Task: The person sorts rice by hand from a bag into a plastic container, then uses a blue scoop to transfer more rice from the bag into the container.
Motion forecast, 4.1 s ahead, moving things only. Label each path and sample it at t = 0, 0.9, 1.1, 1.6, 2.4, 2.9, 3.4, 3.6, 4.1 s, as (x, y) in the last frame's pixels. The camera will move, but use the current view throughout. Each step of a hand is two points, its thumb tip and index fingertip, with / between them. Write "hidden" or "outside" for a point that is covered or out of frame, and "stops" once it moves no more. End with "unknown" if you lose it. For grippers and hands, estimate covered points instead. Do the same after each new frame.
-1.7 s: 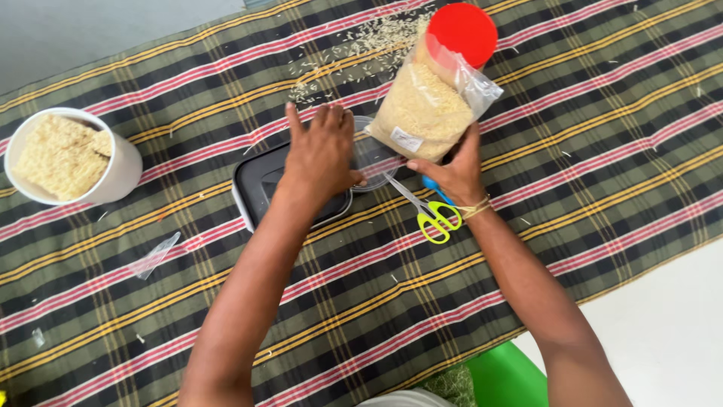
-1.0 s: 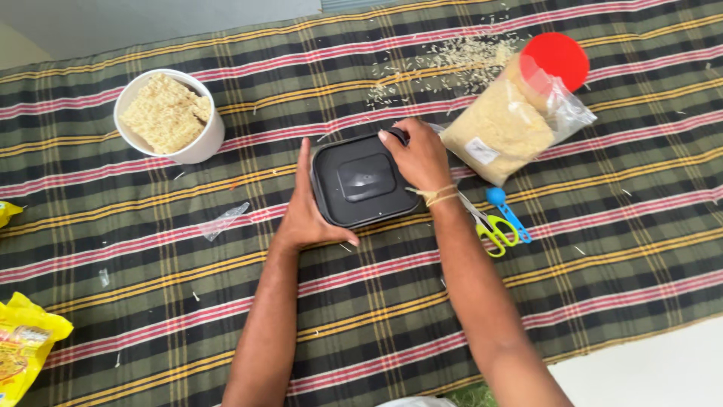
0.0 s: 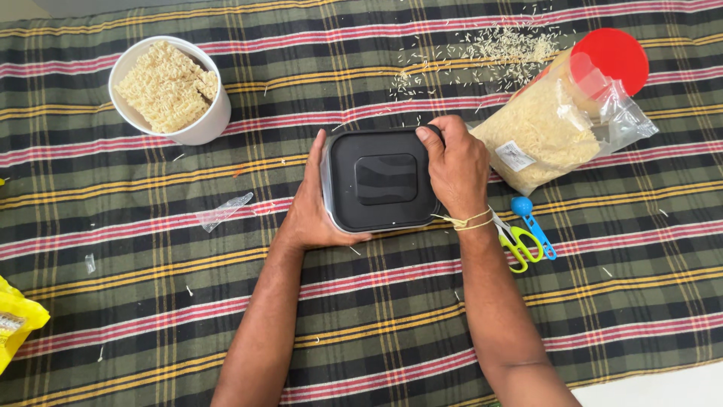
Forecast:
black square lid: (384, 180) (467, 90) (379, 138) (215, 232) stops
clear square plastic container: (377, 190) (376, 184) (371, 180) (370, 178) (371, 163) (377, 163) stops
round clear lid: (460, 151) (460, 151) (460, 151) (460, 151) (460, 151) (460, 151) (475, 150) (470, 142) (452, 115)
clear plastic bag of rice: (551, 129) (551, 129) (551, 129) (551, 129) (558, 124) (579, 123) (622, 123) (634, 129) (636, 128)
left hand: (371, 237)/(320, 129) (366, 237)/(330, 135) (368, 234)/(324, 132) (364, 222)/(334, 167) (370, 220)/(317, 134) (449, 184)/(456, 140) (452, 202)/(482, 103) (440, 189)/(480, 96) (429, 175)/(473, 76)
right hand: (420, 128)/(434, 126) (544, 127)/(554, 117) (409, 163)/(429, 150) (205, 290)/(183, 265) (507, 165)/(540, 122) (516, 159)/(558, 122) (544, 156)/(593, 123) (555, 156)/(606, 128) (560, 156)/(620, 130)

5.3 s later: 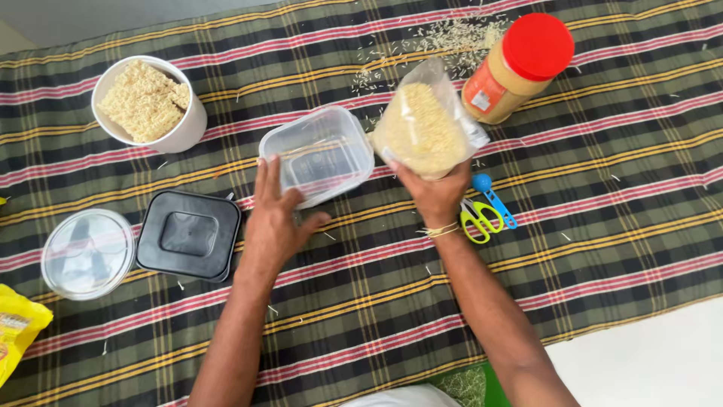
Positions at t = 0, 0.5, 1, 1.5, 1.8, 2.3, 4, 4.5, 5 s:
clear square plastic container: (316, 156) (305, 186) (275, 184) stops
clear plastic bag of rice: (427, 124) (387, 141) (361, 156) stops
jar with red lid: (516, 70) (516, 70) (516, 70) (516, 70) (516, 70) (527, 65) (592, 88) stops
loose rice grains: (458, 41) (458, 41) (458, 41) (458, 41) (458, 41) (458, 41) (458, 41) (382, 50) (387, 61)
left hand: (329, 219)/(301, 198) (313, 231)/(287, 226) (371, 214)/(297, 140) (388, 205)/(327, 104) (387, 200)/(321, 105) (384, 197)/(315, 106) (383, 189)/(316, 100) (378, 193)/(317, 106) (378, 193)/(317, 105)
right hand: (395, 163)/(431, 133) (366, 174)/(407, 150) (358, 192)/(400, 156) (364, 194)/(398, 158) (406, 194)/(432, 139) (487, 82)/(579, 51) unknown

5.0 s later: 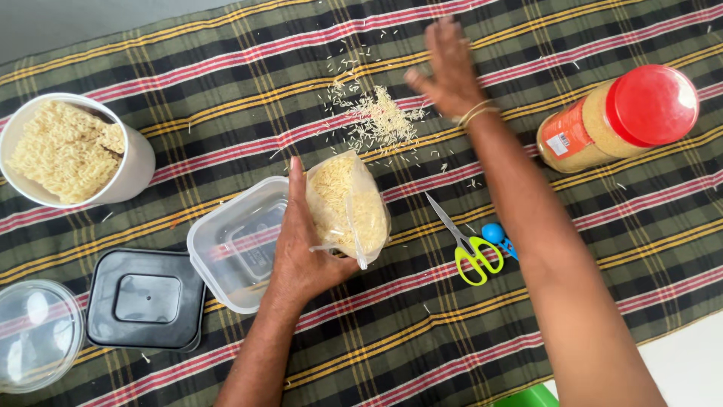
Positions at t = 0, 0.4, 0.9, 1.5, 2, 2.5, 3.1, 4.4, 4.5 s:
clear plastic bag of rice: (347, 205) (344, 206) (345, 208) (350, 210) (354, 210) (353, 209) (353, 211) (359, 201) (363, 206)
jar with red lid: (617, 120) (617, 120) (617, 120) (617, 120) (617, 120) (617, 120) (617, 120) (619, 138) (615, 137)
loose rice grains: (383, 119) (383, 119) (340, 130) (346, 138) (346, 138) (341, 147) (338, 150) hidden hidden
left hand: (369, 252)/(288, 162) (369, 252)/(284, 166) (372, 253)/(286, 166) (370, 255)/(292, 168) (378, 255)/(297, 166) (376, 252)/(297, 166) (380, 256)/(298, 171) (381, 245)/(317, 158) (383, 247)/(321, 162)
right hand: (405, 71)/(435, 19) (384, 166)/(398, 105) (339, 159)/(355, 100) (321, 93)/(323, 25) (323, 46)/outside (347, 153)/(324, 124) (315, 150)/(311, 96) (550, 142)/(666, 110) (545, 142)/(644, 109)

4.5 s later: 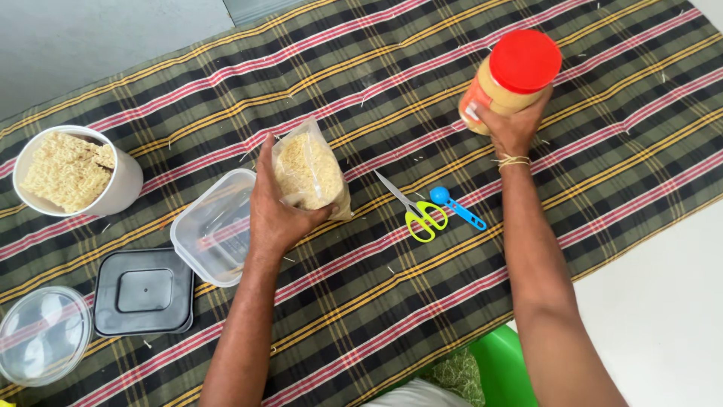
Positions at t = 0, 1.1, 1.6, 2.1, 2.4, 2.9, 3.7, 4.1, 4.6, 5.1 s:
clear plastic bag of rice: (308, 170) (313, 171) (316, 170) (340, 142) (368, 119) (372, 113) (366, 114) (368, 113) (370, 120) (381, 117)
jar with red lid: (509, 83) (396, 72) stops
green-handled scissors: (415, 210) (415, 210) (415, 210) (415, 210) (415, 210) (415, 210) (415, 231) (436, 234) stops
left hand: (334, 206)/(265, 134) (340, 209)/(273, 137) (341, 207)/(273, 135) (370, 173)/(297, 109) (391, 152)/(320, 89) (392, 147)/(322, 83) (390, 141)/(318, 77) (384, 155)/(315, 81) (353, 155)/(313, 88) (364, 148)/(332, 90)
right hand: (469, 104)/(541, 61) (357, 177)/(375, 147) (360, 195)/(354, 148) (337, 193)/(371, 108) (358, 164)/(390, 97) (364, 162)/(384, 129) (394, 197)/(403, 185) (378, 201)/(401, 163) (350, 167)/(406, 117) (361, 164)/(395, 127)

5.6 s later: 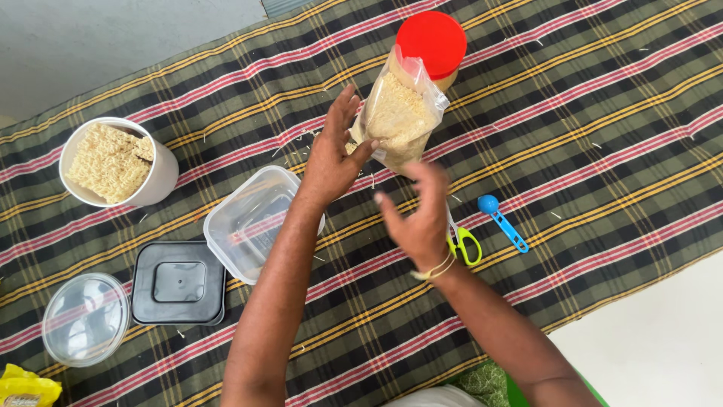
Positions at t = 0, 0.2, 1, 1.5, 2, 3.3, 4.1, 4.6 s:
clear square plastic container: (258, 224) (258, 224) (198, 216) (188, 215) (205, 212) (232, 223) stops
clear plastic bag of rice: (400, 113) (400, 113) (400, 113) (400, 113) (400, 113) (392, 119) (405, 126) (415, 135)
loose rice grains: (314, 147) (314, 147) (302, 148) (293, 142) (294, 142) (317, 153) stops
left hand: (377, 142)/(346, 84) (337, 168)/(310, 116) (226, 266)/(219, 259) (217, 265)/(210, 262) (230, 263)/(224, 259) (322, 249)/(300, 227) (377, 198)/(363, 162) (428, 182)/(391, 118)
right hand: (374, 200)/(410, 158) (341, 221)/(363, 170) (293, 172)/(323, 123) (277, 172)/(311, 117) (275, 171)/(307, 120) (406, 100)/(420, 91) (468, 73)/(448, 84) (478, 82)/(458, 95)

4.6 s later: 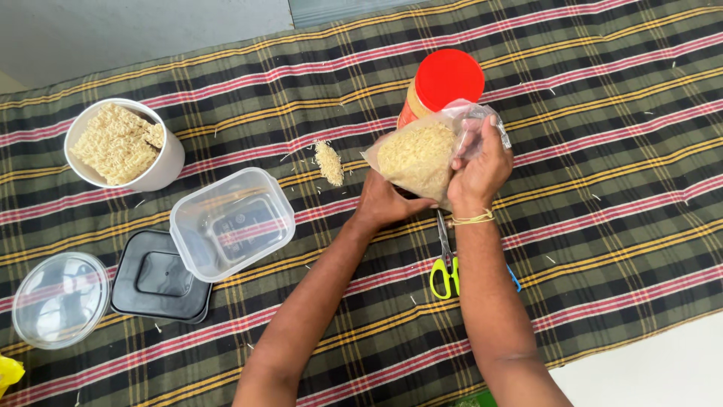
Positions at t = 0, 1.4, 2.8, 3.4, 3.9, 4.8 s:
clear plastic bag of rice: (425, 155) (459, 148) (461, 146) (410, 150) (390, 135) (396, 130)
loose rice grains: (328, 162) (329, 152) (306, 158) (302, 170) stops
left hand: (433, 205)/(406, 136) (398, 182)/(360, 137) (374, 162)/(327, 132) (355, 168)/(345, 136) (349, 141)/(349, 119) (349, 137)/(349, 122)
right hand: (498, 115)/(477, 125) (429, 170)/(483, 121) (436, 172)/(486, 129) (385, 171)/(429, 125) (372, 157)/(401, 111) (369, 163)/(420, 128)

